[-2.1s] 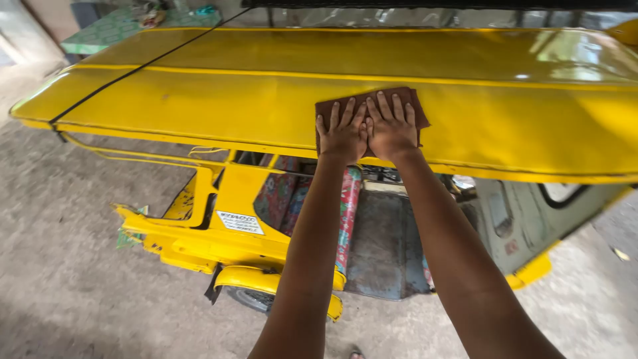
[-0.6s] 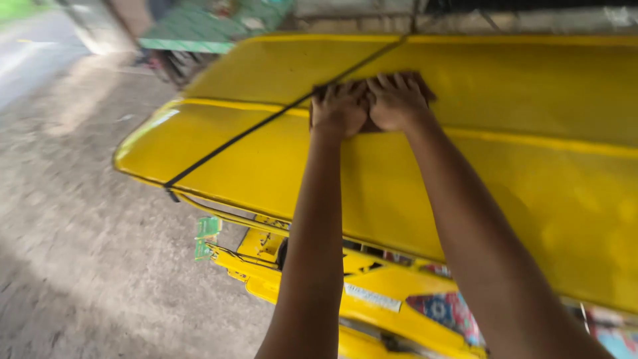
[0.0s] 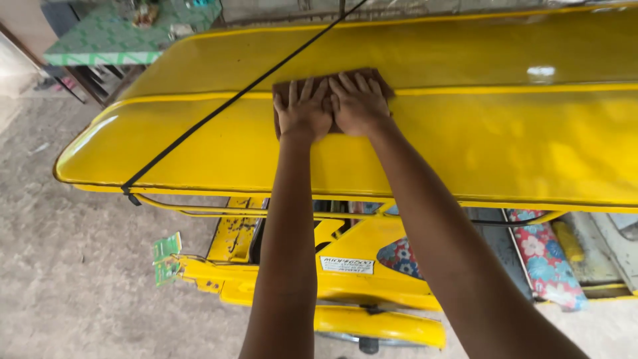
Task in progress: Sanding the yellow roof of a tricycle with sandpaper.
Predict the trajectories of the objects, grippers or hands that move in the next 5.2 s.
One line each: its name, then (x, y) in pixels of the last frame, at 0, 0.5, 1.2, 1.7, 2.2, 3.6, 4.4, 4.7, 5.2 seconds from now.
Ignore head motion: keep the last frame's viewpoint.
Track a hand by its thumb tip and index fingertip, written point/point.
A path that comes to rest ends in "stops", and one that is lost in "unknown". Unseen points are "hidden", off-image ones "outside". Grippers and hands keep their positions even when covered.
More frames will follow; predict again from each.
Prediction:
brown sandpaper sheet: (332, 103) (340, 141) (380, 117) (443, 99) (477, 82) (475, 169) (532, 100) (542, 82) (544, 103)
left hand: (329, 101)/(324, 80) (337, 145)/(334, 115) (376, 116)/(378, 93) (438, 96)/(445, 74) (474, 82)/(478, 58) (472, 177)/(479, 144) (534, 88)/(531, 66) (547, 69)/(539, 46) (546, 95)/(540, 71)
right hand: (333, 98)/(334, 78) (341, 142)/(343, 114) (381, 115)/(387, 92) (448, 88)/(457, 70) (482, 83)/(483, 60) (480, 169)/(492, 143) (545, 74)/(547, 68) (551, 68)/(542, 57) (553, 92)/(546, 78)

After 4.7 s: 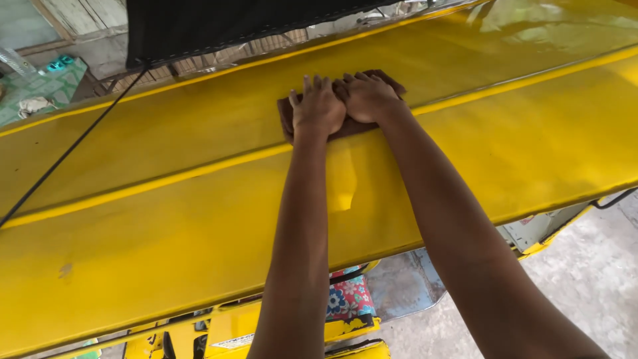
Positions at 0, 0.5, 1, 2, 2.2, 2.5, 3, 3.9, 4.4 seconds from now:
brown sandpaper sheet: (341, 107) (340, 129) (376, 220) (531, 91) (522, 86) (524, 91) (572, 149) (600, 79) (531, 88)
left hand: (335, 97)/(325, 75) (333, 123)/(328, 100) (377, 215)/(370, 180) (540, 79)/(524, 59) (531, 74)/(516, 55) (526, 84)/(514, 65) (580, 145)/(569, 114) (618, 61)/(592, 43) (539, 79)/(516, 60)
right hand: (340, 94)/(336, 83) (337, 119)/(337, 105) (379, 214)/(379, 180) (539, 78)/(526, 63) (527, 74)/(516, 58) (531, 82)/(522, 65) (586, 140)/(582, 110) (613, 58)/(594, 44) (536, 70)/(518, 56)

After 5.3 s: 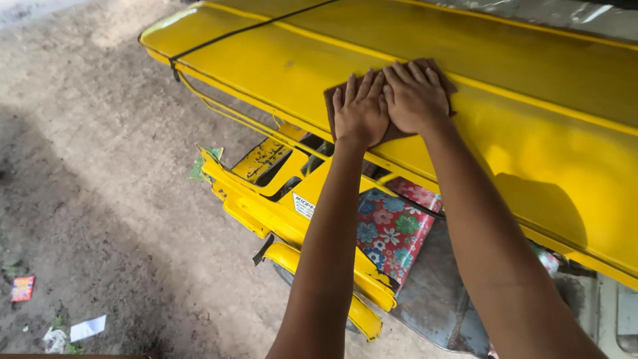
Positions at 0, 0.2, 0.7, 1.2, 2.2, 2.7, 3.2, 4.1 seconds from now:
brown sandpaper sheet: (388, 102) (366, 83) (342, 52) (342, 58) (348, 76) (358, 59) (337, 80) (422, 94)
left hand: (384, 95)/(381, 71) (361, 72)/(357, 52) (338, 40)/(340, 28) (339, 47)/(345, 31) (345, 67)/(361, 51) (357, 47)/(369, 38) (336, 75)/(349, 59) (420, 91)/(441, 71)
right hand: (387, 88)/(389, 67) (365, 68)/(368, 47) (342, 37)/(349, 26) (341, 48)/(354, 38) (351, 63)/(371, 51) (363, 42)/(380, 40) (342, 76)/(357, 60) (429, 83)/(446, 72)

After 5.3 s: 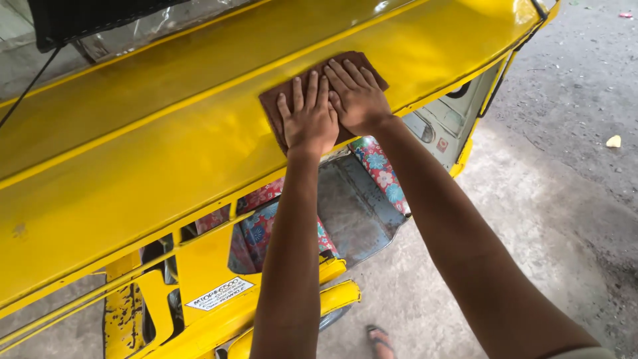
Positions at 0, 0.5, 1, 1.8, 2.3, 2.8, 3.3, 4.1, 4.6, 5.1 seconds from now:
brown sandpaper sheet: (326, 103) (390, 24) (404, 2) (425, 45) (430, 9) outside (449, 4) outside outside (451, 1)
left hand: (332, 107)/(322, 78) (395, 19)/(386, 0) outside (431, 44)/(425, 22) (439, 4)/outside outside (458, 1)/outside outside outside outside
right hand: (331, 96)/(329, 68) (396, 12)/outside outside (432, 39)/(431, 15) outside outside outside outside outside outside

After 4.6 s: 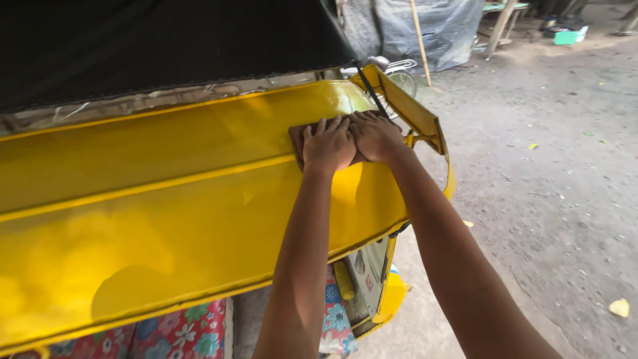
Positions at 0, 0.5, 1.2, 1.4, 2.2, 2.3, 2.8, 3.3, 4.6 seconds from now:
brown sandpaper sheet: (346, 141) (317, 181) (246, 213) (242, 195) (157, 256) (115, 290) (55, 294) outside outside
left hand: (349, 133)/(346, 117) (319, 181)/(316, 157) (245, 214)/(246, 187) (237, 192)/(238, 170) (151, 263)/(158, 229) (114, 298)/(115, 260) (44, 308)/(52, 267) outside outside
right hand: (353, 133)/(349, 120) (320, 175)/(322, 148) (252, 204)/(255, 177) (245, 187)/(249, 169) (161, 250)/(170, 218) (116, 286)/(126, 249) (51, 292)/(70, 251) outside/(5, 195) outside

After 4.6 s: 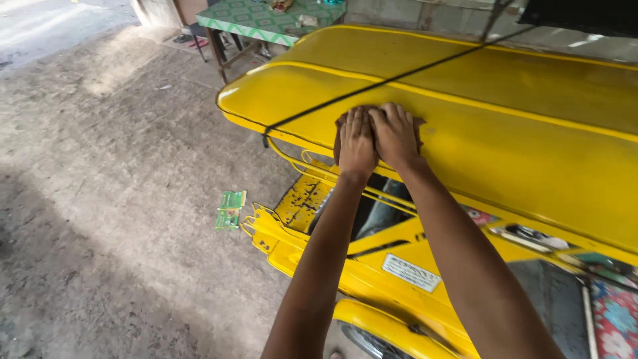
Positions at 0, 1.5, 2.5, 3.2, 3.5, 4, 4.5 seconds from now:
brown sandpaper sheet: (376, 136) (319, 74) (235, 102) (271, 95) (312, 85) (343, 79) (299, 87)
left hand: (369, 134)/(364, 109) (315, 66)/(324, 56) (232, 99)/(245, 84) (267, 86)/(283, 77) (307, 74)/(322, 67) (335, 68)/(350, 62) (291, 79)/(309, 71)
right hand: (375, 125)/(369, 111) (319, 65)/(334, 59) (231, 96)/(250, 84) (271, 85)/(290, 77) (312, 75)/(331, 69) (346, 70)/(365, 65) (300, 77)/(321, 73)

